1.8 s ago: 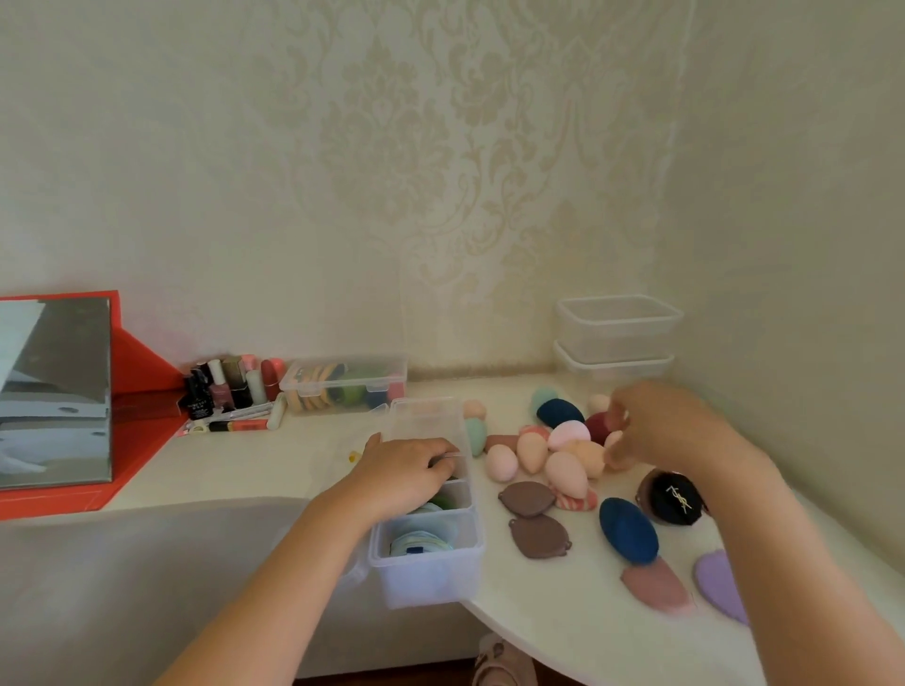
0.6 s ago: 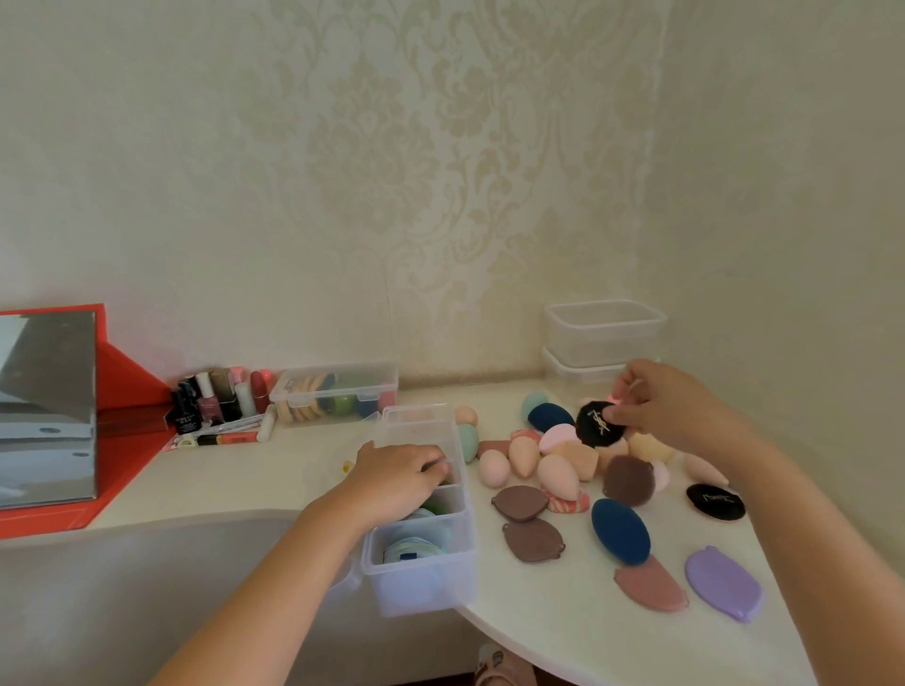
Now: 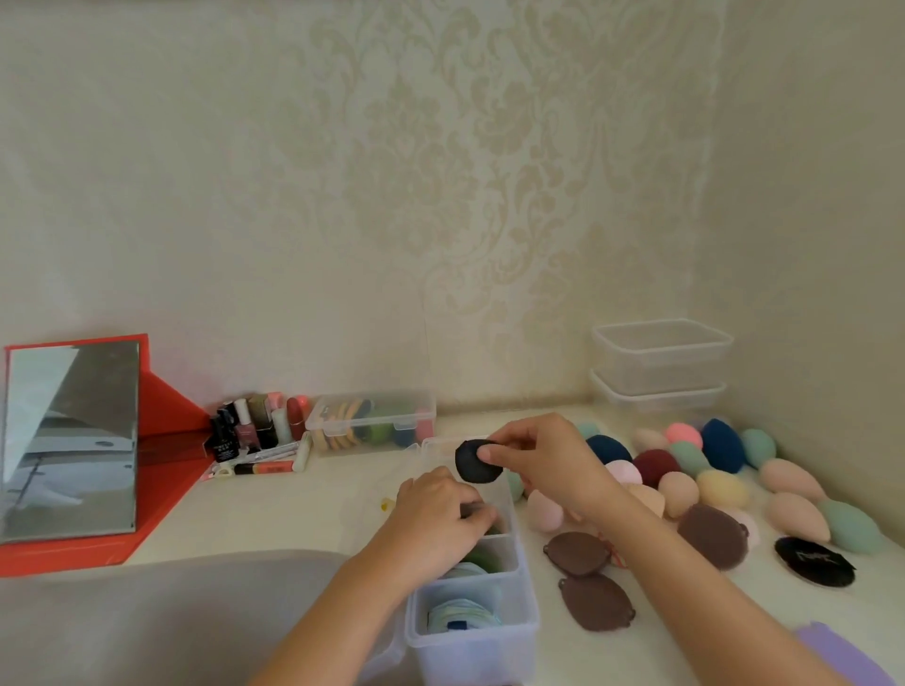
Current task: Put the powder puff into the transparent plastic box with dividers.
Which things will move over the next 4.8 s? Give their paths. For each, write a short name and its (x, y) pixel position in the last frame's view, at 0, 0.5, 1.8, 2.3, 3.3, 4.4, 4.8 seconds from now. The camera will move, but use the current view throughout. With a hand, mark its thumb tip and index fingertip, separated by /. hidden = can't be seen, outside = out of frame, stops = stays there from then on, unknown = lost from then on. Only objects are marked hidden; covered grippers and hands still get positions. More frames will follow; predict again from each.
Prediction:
black round powder puff with gold logo: (477, 461) (475, 494) hidden hidden hidden hidden hidden
black round powder puff with gold logo: (814, 562) (814, 562) (813, 567) (714, 436) (477, 504) (496, 524) (512, 521)
left hand: (496, 501)/(493, 519) (501, 505)/(467, 485) (485, 499)/(477, 506) (490, 501)/(482, 530) (500, 499)/(478, 492) (502, 522)/(480, 485) (473, 497)/(480, 496)
right hand: (481, 450)/(480, 455) (474, 476)/(466, 474) (787, 565)/(802, 522) (697, 433)/(727, 452) (480, 469)/(467, 469) (577, 565)/(556, 524) (564, 528)/(567, 514)

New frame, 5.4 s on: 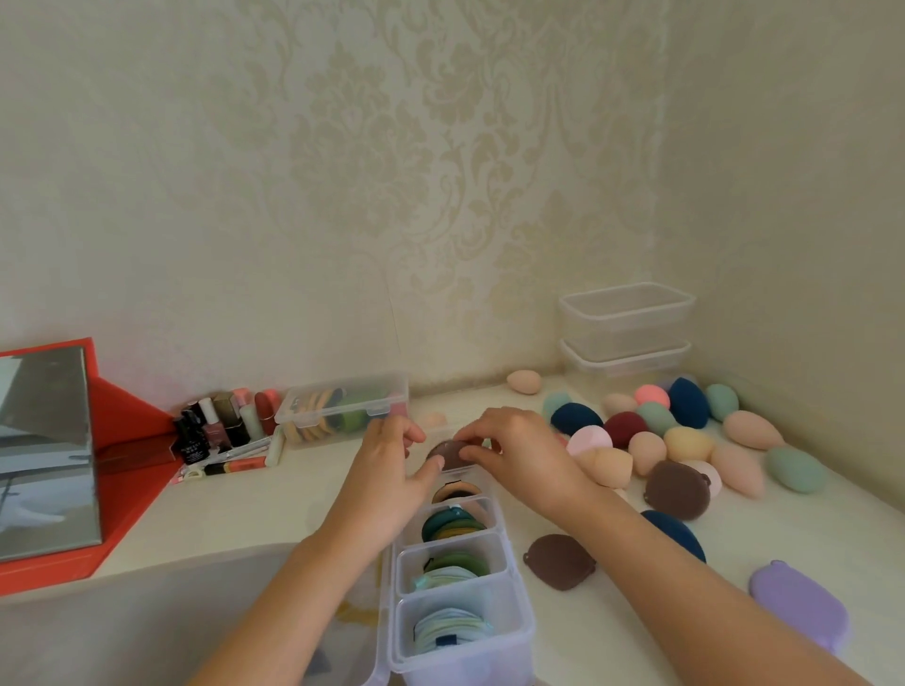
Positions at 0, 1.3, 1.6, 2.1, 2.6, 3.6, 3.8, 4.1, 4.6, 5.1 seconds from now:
brown leaf-shaped powder puff: (560, 560) (495, 397) (462, 459) (467, 469) (450, 477) (462, 468) stops
brown leaf-shaped powder puff: (677, 489) (677, 489) (677, 489) (677, 489) (677, 489) (677, 489) (678, 490) (680, 491) (675, 489) (498, 424)
left hand: (441, 453)/(427, 432) (445, 463)/(453, 456) (449, 467)/(452, 437) (466, 474)/(470, 443) (449, 466)/(479, 450) (466, 480)/(482, 459) (461, 478)/(476, 458) (461, 475)/(475, 455) stops
right hand: (460, 442)/(446, 433) (500, 392)/(499, 386) (464, 438)/(455, 436) (471, 445)/(459, 445) (457, 467)/(462, 457) (458, 470)/(461, 461) (521, 443)/(521, 437) (662, 485)/(670, 439) (671, 483)/(673, 441) (492, 420)/(479, 407)

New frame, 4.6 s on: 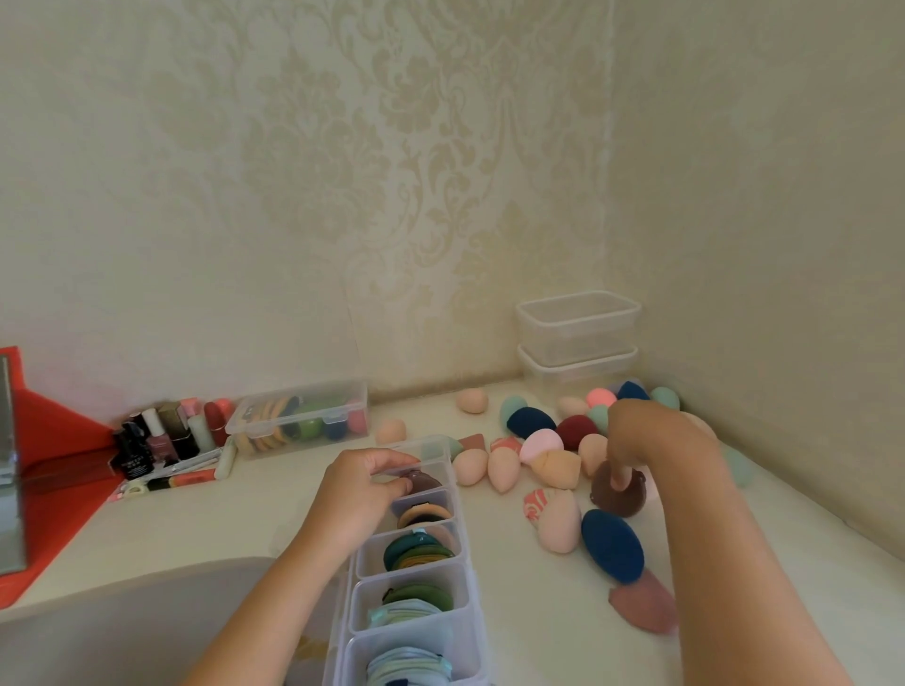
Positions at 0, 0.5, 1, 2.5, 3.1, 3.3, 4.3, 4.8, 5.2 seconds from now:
brown leaf-shaped powder puff: (618, 488) (446, 430) (419, 470) (398, 478) (399, 478) (399, 478) hidden hidden hidden
dusty pink leaf-shaped powder puff: (471, 443) hidden hidden hidden (467, 442) (464, 439) (405, 472) (391, 478) (393, 481)
left hand: (410, 480)/(421, 458) (412, 480)/(425, 460) (428, 475)/(430, 456) (414, 484)/(406, 475) (390, 485)/(404, 458) (391, 484)/(403, 457) (399, 480)/(401, 465) (405, 475)/(403, 467) (399, 478)/(404, 477)
right hand: (616, 482)/(620, 443) (444, 426)/(432, 414) (421, 457)/(405, 454) (401, 457)/(397, 433) (467, 441)/(471, 425) (452, 441)/(469, 433) (414, 462)/(410, 463) (398, 473)/(402, 467) (395, 469)/(398, 470)

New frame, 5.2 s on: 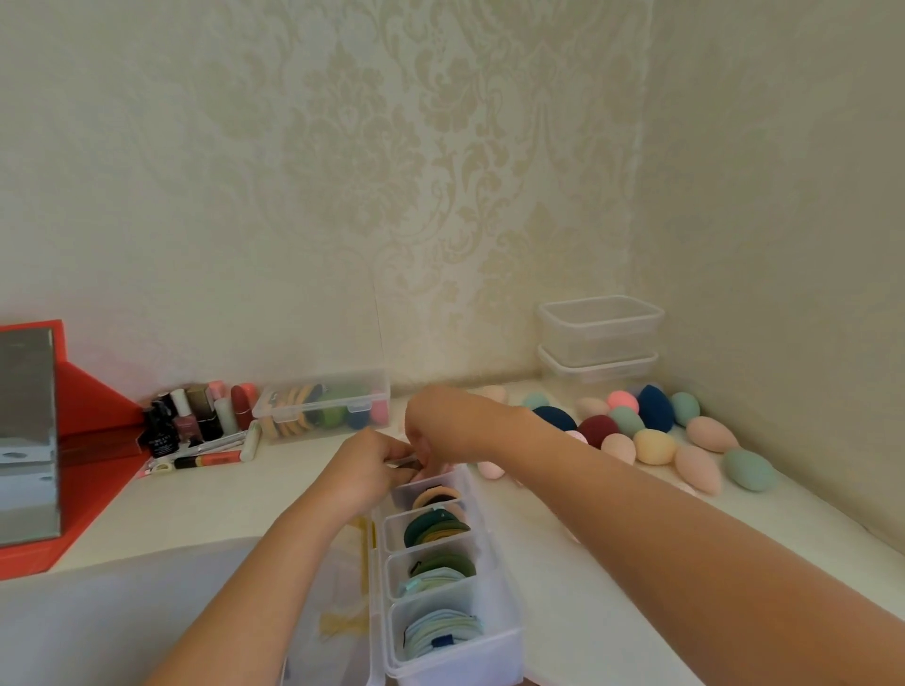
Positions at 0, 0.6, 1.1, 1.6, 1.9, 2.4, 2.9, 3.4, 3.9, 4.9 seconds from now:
dusty pink leaf-shaped powder puff: (665, 594) (665, 594) (678, 604) (662, 535) (673, 453) (434, 439) (414, 457) hidden hidden hidden
purple leaf-shaped powder puff: hidden (753, 590) (753, 590) (753, 590) (753, 590) (753, 590) (753, 590) (753, 590) (729, 589) (429, 443)
left hand: (427, 465)/(432, 465) (431, 451)/(430, 451) (430, 453)/(439, 461) (432, 462)/(439, 459) (434, 460)/(442, 454) (437, 454)/(432, 461) (439, 449)/(421, 431) (427, 453)/(434, 451) (431, 457)/(436, 453) (439, 448)/(448, 449)
right hand: (426, 456)/(429, 456) (536, 456)/(537, 458) (670, 614)/(692, 567) (657, 525)/(665, 515) (667, 439)/(667, 444) (431, 425)/(429, 422) (420, 450)/(417, 451) (578, 512)/(577, 498) (749, 635)/(729, 562) (431, 423)/(428, 425)

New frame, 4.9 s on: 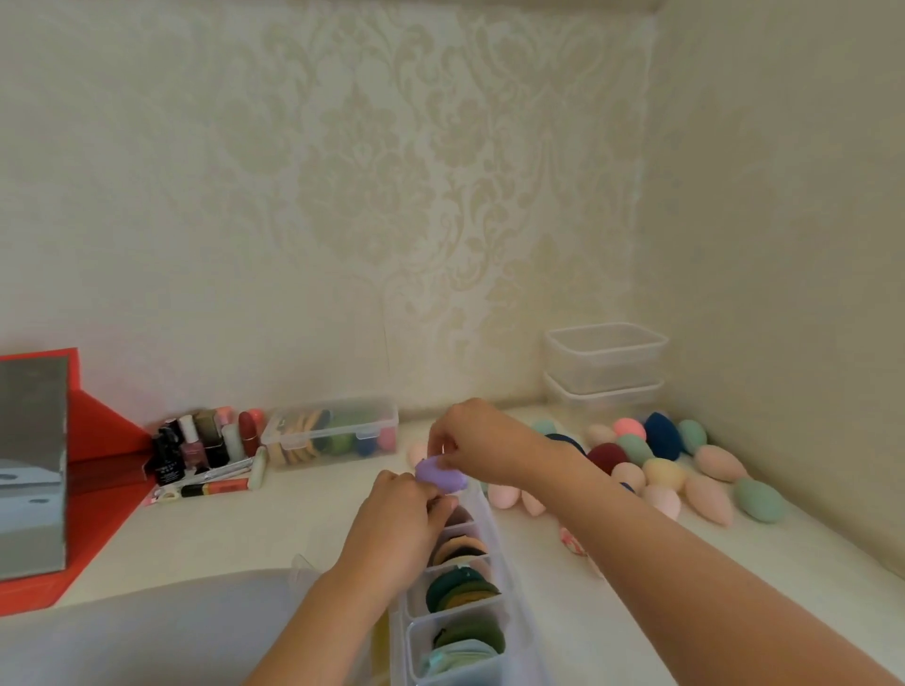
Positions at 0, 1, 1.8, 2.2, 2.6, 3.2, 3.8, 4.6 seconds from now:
purple leaf-shaped powder puff: (441, 474) (444, 489) (450, 481) (450, 482) hidden hidden hidden (453, 458)
small pink-and-white striped puff: hidden (530, 468) (530, 466) (517, 423) (448, 469) (437, 487) (445, 485) (447, 487)
right hand: (443, 453)/(439, 455) (540, 455)/(531, 460) (538, 456)/(528, 467) (511, 425)/(523, 412) (453, 462)/(451, 450) (441, 480)/(434, 475) (445, 475)/(445, 477) (574, 519)/(588, 483)

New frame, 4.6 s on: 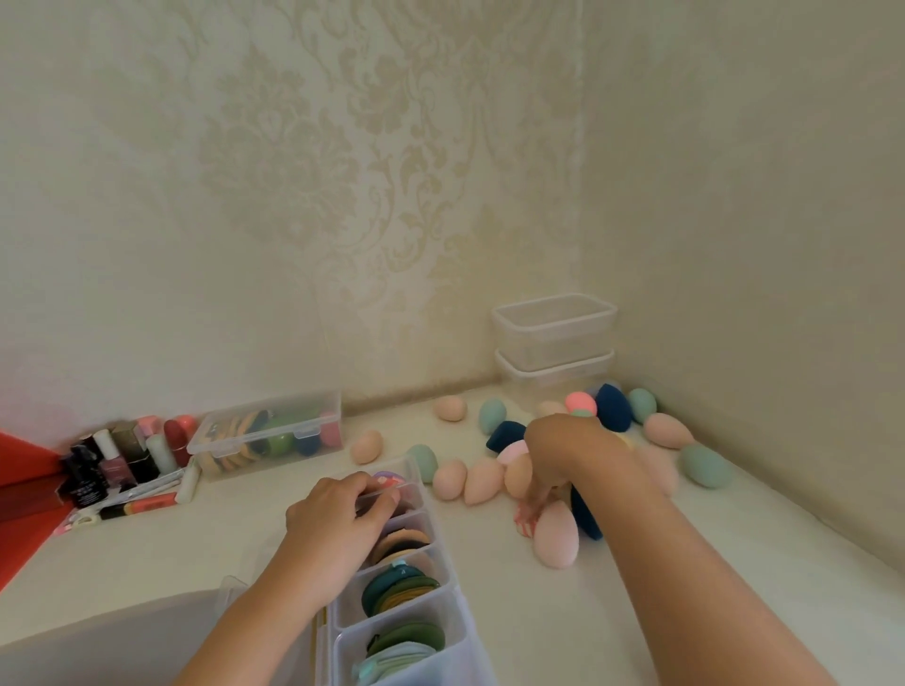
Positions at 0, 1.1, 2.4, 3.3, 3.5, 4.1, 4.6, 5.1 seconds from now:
small pink-and-white striped puff: (386, 484) (387, 483) hidden hidden (367, 453) (367, 453) hidden hidden
small pink-and-white striped puff: (526, 519) (388, 429) (390, 478) (381, 453) (380, 453) (380, 453) hidden hidden
transparent plastic box with dividers and hinged lid: (402, 594) (402, 594) (402, 594) (402, 594) (402, 594) (345, 569) (276, 535) (265, 532)
left hand: (395, 484)/(390, 475) (400, 479)/(393, 473) (423, 470)/(402, 482) (389, 445)/(380, 445) (325, 456)/(303, 440) (226, 526)/(203, 539) (335, 496)/(314, 434) (311, 554)/(256, 458)
right hand: (520, 504)/(537, 464) (394, 424)/(398, 427) (403, 474)/(412, 484) (474, 459)/(480, 431) (441, 465)/(443, 436) (390, 501)/(409, 503) (386, 494)/(380, 472) (371, 483)/(330, 449)

